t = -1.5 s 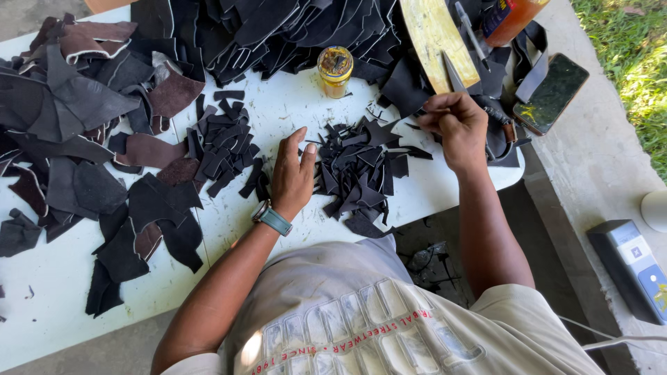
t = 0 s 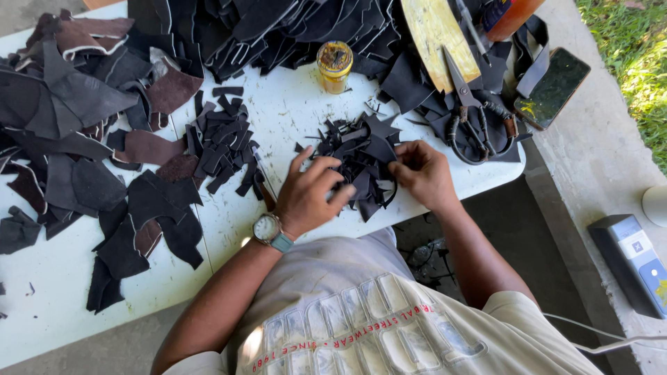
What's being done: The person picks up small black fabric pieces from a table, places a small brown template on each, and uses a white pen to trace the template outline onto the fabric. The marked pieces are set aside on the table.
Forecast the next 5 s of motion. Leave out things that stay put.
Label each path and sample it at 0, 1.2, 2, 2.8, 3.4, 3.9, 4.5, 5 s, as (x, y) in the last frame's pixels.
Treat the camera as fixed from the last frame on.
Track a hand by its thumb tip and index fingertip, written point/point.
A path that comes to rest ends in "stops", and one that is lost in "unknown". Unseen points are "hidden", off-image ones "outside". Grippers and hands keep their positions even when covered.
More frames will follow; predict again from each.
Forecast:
bunch of small black fabric offcuts: (360, 165) (359, 163) (360, 179) (399, 199) (418, 226) (417, 226) hidden hidden
left hand: (349, 190)/(338, 183) (328, 151)/(308, 126) (348, 150)/(323, 116) (328, 231)/(334, 183) (393, 234)/(409, 208) (397, 232)/(409, 211) (390, 232)/(399, 216) (320, 203)/(321, 190)
right hand: (391, 164)/(395, 155) (401, 150)/(393, 126) (355, 144)/(332, 119) (397, 151)/(372, 140) (414, 195)/(395, 189) (415, 198)/(397, 190) (401, 155)/(402, 123) (406, 163)/(383, 132)

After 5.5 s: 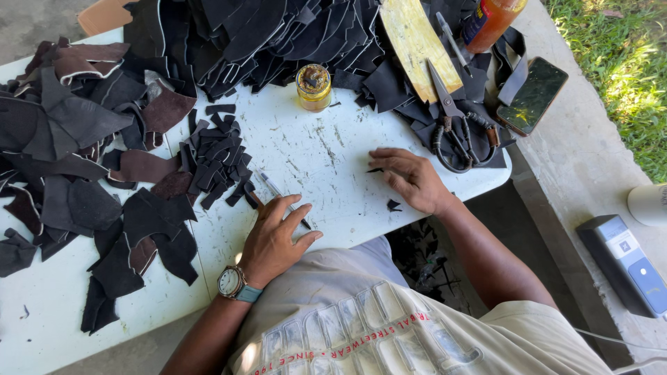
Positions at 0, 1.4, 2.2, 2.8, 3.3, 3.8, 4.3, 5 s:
rounded black fabric piece: (94, 205) (94, 205) (94, 205) (94, 205) (94, 205) (94, 205) (94, 205) (35, 204)
left hand: (318, 236)/(308, 207) (321, 220)/(316, 205) (257, 235)/(248, 222) (158, 227)/(127, 215) (72, 188)/(15, 177) (54, 140)/(32, 141) (42, 197)/outside (15, 204)/outside
right hand: (387, 178)/(372, 164) (418, 224)/(413, 217) (290, 175)/(287, 164) (265, 201)/(267, 182) (267, 179)/(267, 168) (269, 174)/(263, 153) (273, 166)/(265, 158) (267, 161)/(256, 151)

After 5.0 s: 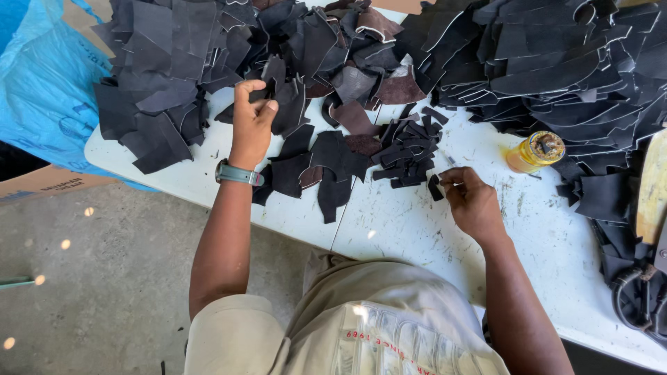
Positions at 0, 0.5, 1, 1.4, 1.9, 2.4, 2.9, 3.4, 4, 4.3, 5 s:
pointed notched black fabric piece: hidden hidden hidden hidden hidden hidden hidden (323, 129) (322, 115) (349, 130) (447, 210)
rounded black fabric piece: (286, 106) (366, 150) (396, 210) (368, 206) (368, 205) (369, 200) (351, 184) (338, 181) stops
rough charcoal fabric piece: hidden hidden hidden hidden hidden hidden (309, 91) hidden hidden hidden (309, 121)
left hand: (276, 99)/(264, 82) (349, 145)/(342, 129) (344, 175)/(342, 173) (288, 105)/(262, 77) (299, 116)/(262, 69) (349, 52)/outside (294, 105)/(295, 72) (313, 129)/(300, 93) (307, 110)/(310, 100) (324, 117)/(323, 110) (454, 200)/(459, 163)
right hand: (450, 186)/(448, 172) (416, 185)/(408, 183) (412, 205)/(419, 219) (381, 203)/(394, 214) (381, 202)/(391, 212) (382, 198)/(394, 209) (364, 187)/(374, 197) (372, 204)/(372, 197) (378, 201)/(375, 194) (392, 189)/(384, 188) (459, 213)/(450, 220)

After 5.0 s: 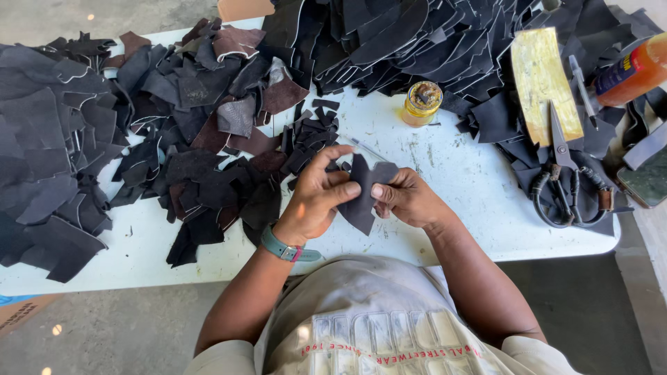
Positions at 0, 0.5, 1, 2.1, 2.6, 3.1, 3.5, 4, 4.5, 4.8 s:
white pen: (367, 149) (367, 149) (374, 147) (413, 188) (417, 181) (423, 180) (444, 175) (438, 177) (421, 176) (429, 183)
small brown template: hidden (385, 203) (371, 208) (353, 182) (344, 181) (401, 208) (407, 198) (396, 190) (397, 195) (391, 194)
pointed notched black fabric piece: (364, 192) (377, 219) (381, 218) (383, 188) (380, 192) (390, 175) (395, 165) (382, 159) (392, 161) (379, 165)
left hand: (355, 184)/(351, 145) (361, 214)/(348, 194) (361, 202)/(360, 205) (344, 192)/(340, 188) (335, 190)/(332, 184) (389, 209)/(389, 202) (378, 183)/(363, 157) (378, 189)/(380, 182) (385, 190)/(384, 170) (377, 194)/(368, 179)
right hand: (375, 189)/(373, 198) (394, 207)/(392, 191) (398, 163)/(383, 140) (407, 203)/(407, 197) (409, 204)/(404, 197) (414, 199)/(410, 198) (415, 197)/(419, 188) (411, 195)/(411, 185) (408, 198)/(405, 191) (405, 199)/(405, 190)

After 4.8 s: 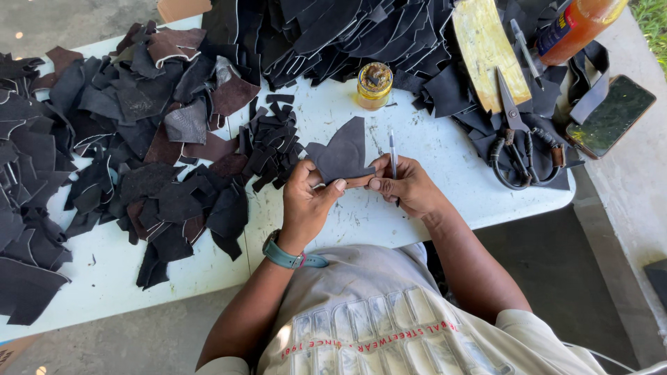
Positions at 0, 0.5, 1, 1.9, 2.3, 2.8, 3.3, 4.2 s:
white pen: (393, 165) (395, 161) (416, 154) (380, 162) (421, 158) (412, 164) (402, 167) (338, 176)
small brown template: (357, 181) (356, 183) (382, 153) (350, 191) (351, 188) (355, 200) (358, 197) hidden
pointed notched black fabric piece: (341, 153) (334, 161) (333, 169) (335, 171) (327, 170) stops
left hand: (342, 183)/(332, 169) (326, 180)/(318, 156) (323, 181)/(319, 166) (342, 206)/(341, 192) (351, 208)/(345, 196) (344, 208)/(345, 196) (348, 215)/(356, 200) (368, 241)/(364, 215)
right hand: (372, 184)/(371, 175) (371, 178)/(370, 172) (397, 156)/(397, 158) (363, 188)/(371, 184) (425, 148)/(403, 162) (389, 179)/(394, 174) (377, 188)/(384, 184) (333, 200)/(335, 193)

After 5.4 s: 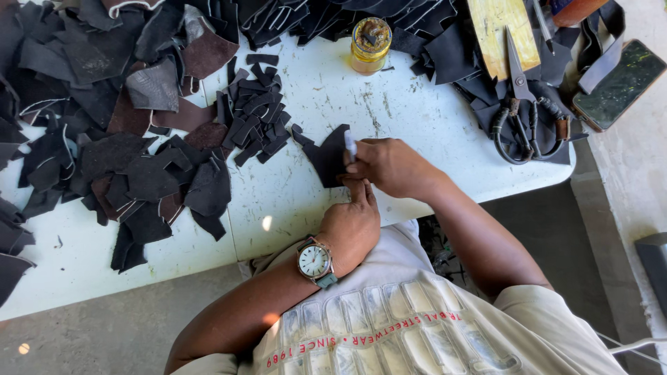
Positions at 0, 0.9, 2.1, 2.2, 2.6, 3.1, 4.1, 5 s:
white pen: (350, 147) (400, 156) (380, 178) (383, 177) (380, 177) (398, 141) (381, 149) (454, 125)
small brown template: (351, 178) (366, 179) hidden hidden hidden (356, 179) (354, 179) (323, 155)
left hand: (364, 214)/(360, 179) (357, 192)/(368, 183) (350, 176)/(364, 174) (350, 179)/(364, 175) (348, 182)/(361, 175) (357, 210)/(356, 189) (362, 212)/(359, 179) (317, 163)/(311, 158)
right hand: (349, 169)/(353, 163) (387, 173)/(385, 170) (357, 190)/(360, 181) (365, 188)/(365, 182) (361, 188)/(359, 180) (376, 162)/(374, 157) (370, 168)/(370, 163) (436, 138)/(432, 132)

